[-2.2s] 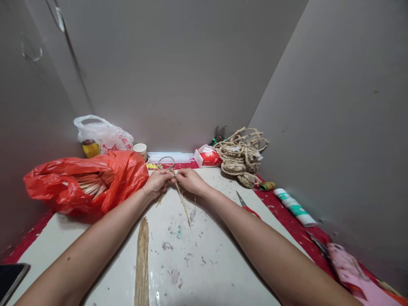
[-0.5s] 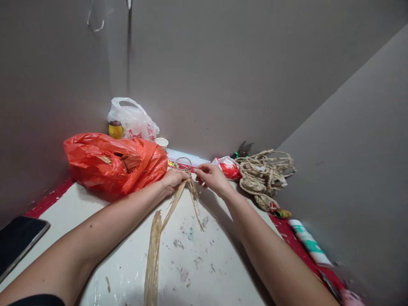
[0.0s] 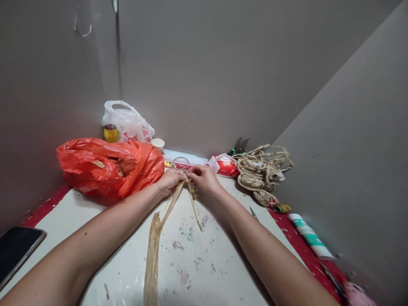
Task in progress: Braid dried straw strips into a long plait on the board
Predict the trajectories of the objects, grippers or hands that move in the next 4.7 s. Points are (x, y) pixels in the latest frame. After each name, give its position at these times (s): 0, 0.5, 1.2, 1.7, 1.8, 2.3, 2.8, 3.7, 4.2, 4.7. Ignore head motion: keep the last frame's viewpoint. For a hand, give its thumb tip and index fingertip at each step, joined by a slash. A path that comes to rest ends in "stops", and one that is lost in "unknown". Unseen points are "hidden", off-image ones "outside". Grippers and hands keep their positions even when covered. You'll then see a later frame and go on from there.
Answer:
right hand: (186, 173)/(188, 176) (190, 177)/(190, 178) (210, 167)/(209, 172) (187, 171)/(187, 179) (186, 172)/(186, 178) (187, 174)/(189, 181) (187, 180)/(190, 183) (188, 178)/(192, 179) (190, 181)/(191, 183) (191, 184)/(192, 188)

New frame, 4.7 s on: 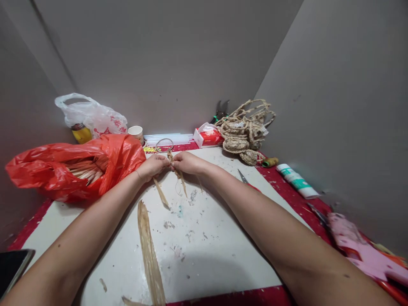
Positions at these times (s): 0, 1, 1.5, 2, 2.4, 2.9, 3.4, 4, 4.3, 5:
left hand: (172, 163)/(168, 167) (169, 164)/(162, 164) (171, 163)/(163, 165) (171, 162)/(164, 165) (173, 164)/(168, 168) (173, 173)/(175, 175) (166, 162)/(164, 166) (172, 166)/(170, 171) stops
right hand: (174, 167)/(174, 170) (169, 165)/(169, 173) (166, 172)/(167, 175) (169, 156)/(172, 164) (166, 161)/(175, 169) (166, 165)/(174, 166) (168, 167)/(167, 168) (169, 170)/(172, 173) (168, 172)/(177, 173) (169, 167)/(174, 172)

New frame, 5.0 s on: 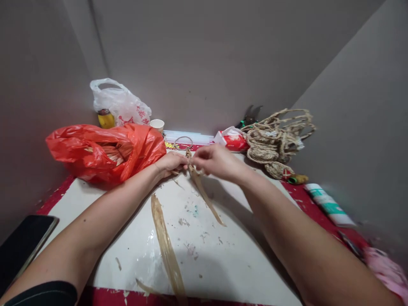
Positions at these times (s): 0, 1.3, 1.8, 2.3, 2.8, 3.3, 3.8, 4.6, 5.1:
braided straw plait: (189, 162) hidden (186, 152) (185, 151) (186, 151) (185, 153) (186, 157) stops
wide dried straw strip: (164, 243) (205, 196) (189, 200) (185, 200) (183, 202) (204, 187) (198, 187) (192, 222) (192, 222)
thin dried straw strip: hidden hidden hidden hidden hidden hidden hidden (221, 198) (216, 181)
right hand: (192, 164)/(195, 169) (188, 170)/(190, 163) (186, 166)/(191, 166) (184, 167)/(188, 168) (184, 167)/(186, 169) (190, 161)/(193, 165) unknown

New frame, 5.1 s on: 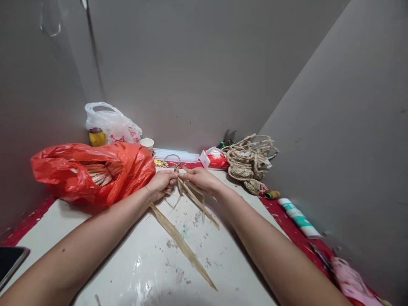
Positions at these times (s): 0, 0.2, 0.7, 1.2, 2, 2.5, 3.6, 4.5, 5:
right hand: (176, 175)/(186, 183) (179, 177)/(188, 181) (185, 175)/(187, 179) (185, 172)/(189, 178) (186, 177)/(184, 182) (186, 177)/(187, 182) (179, 183)/(177, 188) (175, 173)/(175, 181) (179, 173)/(185, 181)

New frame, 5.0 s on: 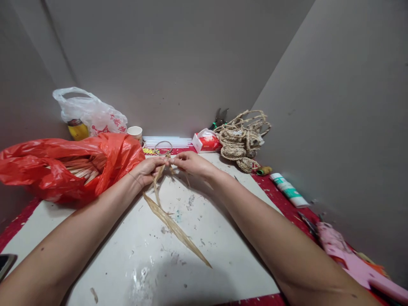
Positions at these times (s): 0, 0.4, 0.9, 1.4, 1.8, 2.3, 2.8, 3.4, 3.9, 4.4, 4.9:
left hand: (169, 164)/(168, 163) (170, 167)/(168, 165) (172, 168)/(172, 166) (171, 173)/(174, 173) (171, 168)/(170, 168) (170, 166)/(168, 170) (171, 166)/(168, 167) (173, 167)/(166, 166) (175, 169)/(168, 166) (174, 167)/(170, 170) (175, 171)/(173, 163)

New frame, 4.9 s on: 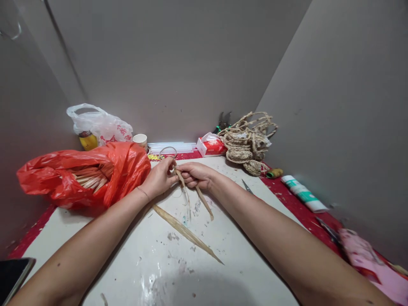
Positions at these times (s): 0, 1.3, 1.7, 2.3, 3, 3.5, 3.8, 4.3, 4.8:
left hand: (180, 177)/(177, 169) (177, 178)/(173, 174) (179, 174)/(173, 172) (177, 174)/(173, 177) (172, 170)/(169, 168) (178, 171)/(172, 171) (177, 171)/(171, 169) (176, 170)/(173, 171) (174, 174)/(173, 171)

